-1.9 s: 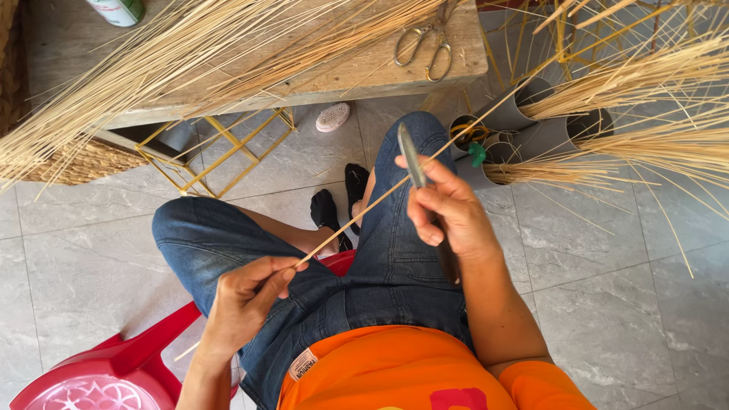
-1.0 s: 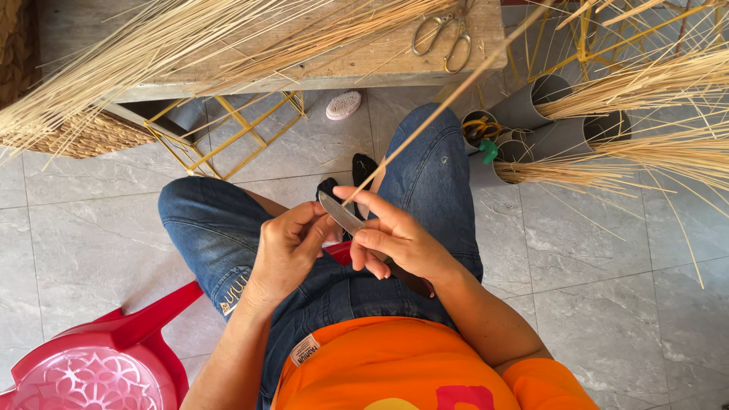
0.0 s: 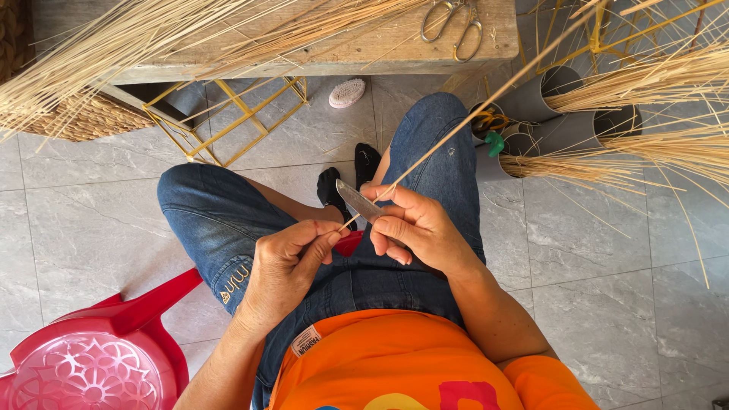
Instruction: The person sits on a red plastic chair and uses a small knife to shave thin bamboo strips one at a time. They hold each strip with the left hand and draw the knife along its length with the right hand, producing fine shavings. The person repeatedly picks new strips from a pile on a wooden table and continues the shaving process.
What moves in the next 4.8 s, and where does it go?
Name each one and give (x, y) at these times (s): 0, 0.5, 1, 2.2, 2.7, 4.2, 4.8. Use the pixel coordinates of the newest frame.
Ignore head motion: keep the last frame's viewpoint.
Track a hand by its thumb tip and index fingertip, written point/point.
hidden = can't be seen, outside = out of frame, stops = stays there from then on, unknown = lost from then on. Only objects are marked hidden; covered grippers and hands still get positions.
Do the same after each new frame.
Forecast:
small knife with black handle: (385, 225) (400, 217) (446, 190) (395, 214) (371, 233) (378, 237) (451, 189)
thin bamboo strip: (439, 146) (449, 143) (429, 170) (424, 132) (426, 136) (436, 141) (411, 148)
left hand: (338, 237)/(344, 231) (340, 238)/(344, 230) (330, 252)/(338, 245) (347, 218)/(356, 203) (340, 224)/(346, 216) (344, 231)/(347, 225) (322, 241)/(325, 235)
right hand: (381, 220)/(363, 194) (391, 211)/(375, 186) (443, 171)/(421, 158) (389, 197)/(370, 168) (362, 222)/(343, 198) (369, 227)/(350, 211) (447, 171)/(432, 137)

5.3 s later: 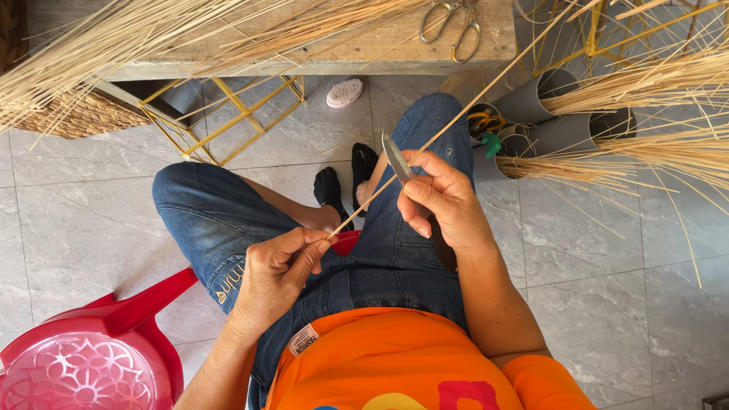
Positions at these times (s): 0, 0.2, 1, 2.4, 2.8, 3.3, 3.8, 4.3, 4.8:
small knife with black handle: (417, 200) (471, 167) (380, 233) (465, 161) (401, 211) (364, 240) (438, 188) (444, 184) (461, 175)
thin bamboo strip: (419, 151) (415, 165) (423, 143) (408, 173) (404, 139) (426, 139) (403, 175) (400, 176) (378, 192)
left hand: (327, 245)/(332, 238) (310, 247)/(316, 243) (340, 233)/(346, 230) (303, 257)/(310, 256) (323, 226)/(332, 222) (335, 227)/(346, 217) (303, 255)/(315, 249) (308, 255)/(317, 250) (295, 257)/(303, 246)
right hand: (413, 184)/(397, 162) (469, 141)/(455, 122) (371, 220)/(355, 202) (460, 136)/(445, 126) (393, 202)/(377, 166) (353, 232)/(332, 210) (433, 168)/(417, 154) (437, 162)/(424, 144) (455, 152)/(443, 134)

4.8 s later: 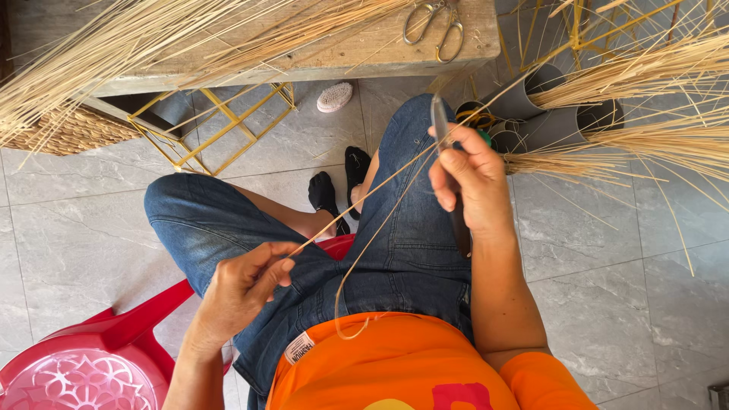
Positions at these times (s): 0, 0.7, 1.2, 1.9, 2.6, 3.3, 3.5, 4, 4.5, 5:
small knife with black handle: (451, 173) (527, 140) (448, 189) (386, 202) (432, 158) (413, 164) (409, 163) (401, 162) (403, 160) (413, 169)
thin bamboo strip: (370, 194) (320, 199) (326, 183) (331, 203) (292, 156) (332, 21) hidden hidden hidden hidden
thin bamboo strip: hidden hidden hidden hidden hidden hidden hidden hidden outside (345, 97)
left hand: (290, 262)/(298, 252) (266, 260)/(277, 254) (278, 249)/(290, 244) (289, 256)/(299, 251) (258, 191)/(259, 179) (340, 3)/outside outside outside outside (341, 105)/(341, 93)
right hand: (443, 151)/(431, 133) (548, 96)/(543, 78) (450, 150)/(446, 134) (377, 177)/(368, 150) (441, 112)/(432, 100) (411, 122)/(398, 108) (405, 122)/(391, 108) (397, 124)/(381, 109) (397, 117)/(383, 102) (412, 135)/(410, 101)

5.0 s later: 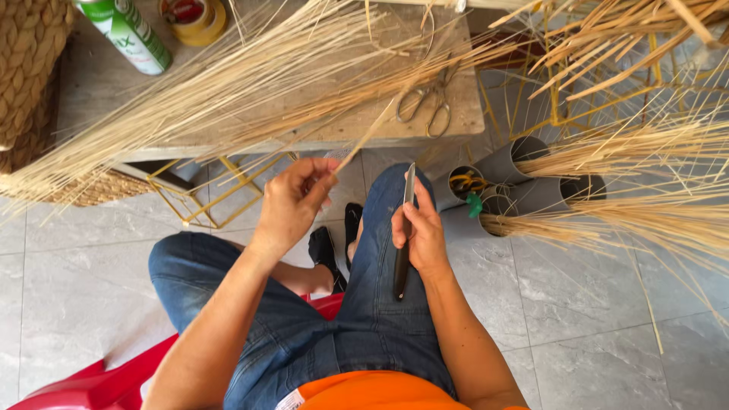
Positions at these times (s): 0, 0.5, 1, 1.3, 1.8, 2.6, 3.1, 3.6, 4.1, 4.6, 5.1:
small knife with black handle: (404, 231) (377, 259) (387, 258) (376, 268) (419, 245) (387, 270) (369, 315) (395, 261) (381, 218) (374, 218) (360, 241)
thin bamboo strip: (339, 167) (332, 243) (312, 261) (313, 272) (307, 275) (299, 262) (293, 257) (278, 248) (290, 254) (299, 258) (299, 257)
left hand: (335, 174)/(336, 164) (315, 258)/(320, 248) (297, 282)/(300, 274) (300, 289)/(303, 286) (292, 294)/(295, 289) (290, 281)/(294, 278) (287, 272)/(293, 268) (274, 262)/(275, 257) (286, 267)/(284, 261) (294, 268)/(292, 263) (292, 274)/(293, 270)
right hand: (402, 201)/(402, 169) (367, 240)/(360, 203) (374, 242)/(371, 194) (360, 249)/(346, 219) (414, 221)/(406, 174) (377, 257)/(366, 214) (350, 318)/(318, 294) (387, 246)/(369, 209) (372, 196)/(374, 147) (367, 189)/(371, 144) (344, 221)/(340, 182)

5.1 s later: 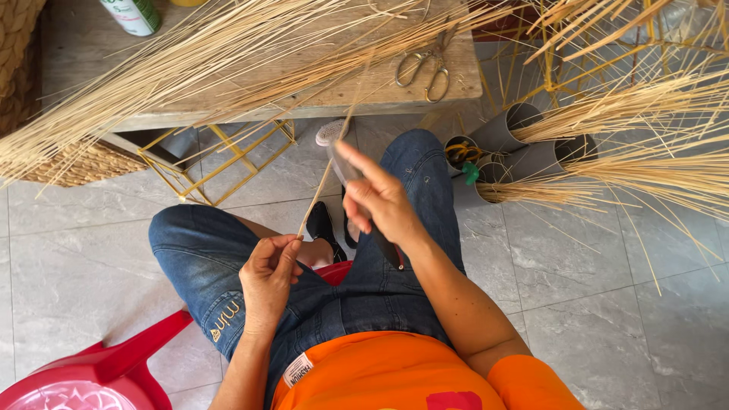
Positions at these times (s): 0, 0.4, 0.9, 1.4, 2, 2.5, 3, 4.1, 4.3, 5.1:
small knife with black handle: (364, 205) (334, 275) (395, 213) (371, 217) (404, 150) (426, 185) (355, 257) (353, 263) (362, 259) (388, 237)
thin bamboo strip: (303, 225) (284, 215) (271, 142) (264, 168) (344, 161) (388, 154) (377, 179) (358, 213) (351, 218) (327, 247)
left hand: (297, 242)/(297, 238) (279, 232)/(285, 228) (294, 215)/(293, 204) (296, 171)/(290, 169) (312, 186)/(311, 170) (333, 216)/(334, 214) (322, 251)/(327, 242) (324, 253)/(330, 248) (320, 260)/(325, 254) (303, 276)/(309, 274)
right hand: (349, 185)/(343, 147) (318, 272)/(289, 250) (387, 186)/(378, 153) (359, 207)/(337, 177) (395, 145)/(381, 107) (416, 159)/(401, 122) (341, 248)/(324, 224) (340, 252)/(322, 233) (348, 246)/(330, 230) (374, 220)/(359, 204)

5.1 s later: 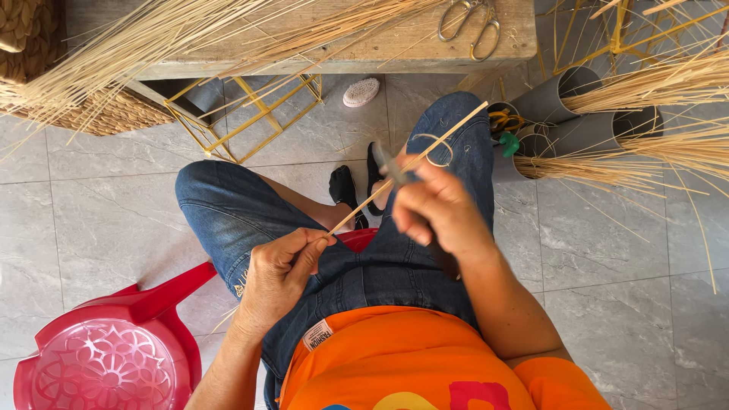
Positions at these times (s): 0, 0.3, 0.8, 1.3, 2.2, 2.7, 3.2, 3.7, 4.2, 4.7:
small knife with black handle: (416, 210) (429, 194) (508, 142) (388, 230) (419, 206) (460, 177) (519, 149) (457, 192) (401, 209) (386, 205)
thin bamboo strip: (351, 215) (334, 228) (302, 228) (358, 201) (349, 225) (344, 230) (298, 239) (328, 210) (337, 221) (272, 207)
left hand: (325, 243)/(330, 241) (315, 250)/(321, 248) (287, 247)/(294, 244) (336, 226)/(342, 220) (335, 245)/(338, 235) (322, 252)/(328, 248) (285, 260)/(293, 252) (319, 223)/(326, 219) (319, 237)/(329, 233) (259, 241)/(269, 235)
right hand: (402, 191)/(387, 173) (416, 171)/(396, 162) (523, 102)/(509, 80) (373, 212)/(355, 187) (412, 189)/(395, 171) (455, 150)/(437, 136) (523, 111)/(509, 100) (448, 167)/(432, 147) (390, 188)/(377, 182) (376, 185)/(366, 152)

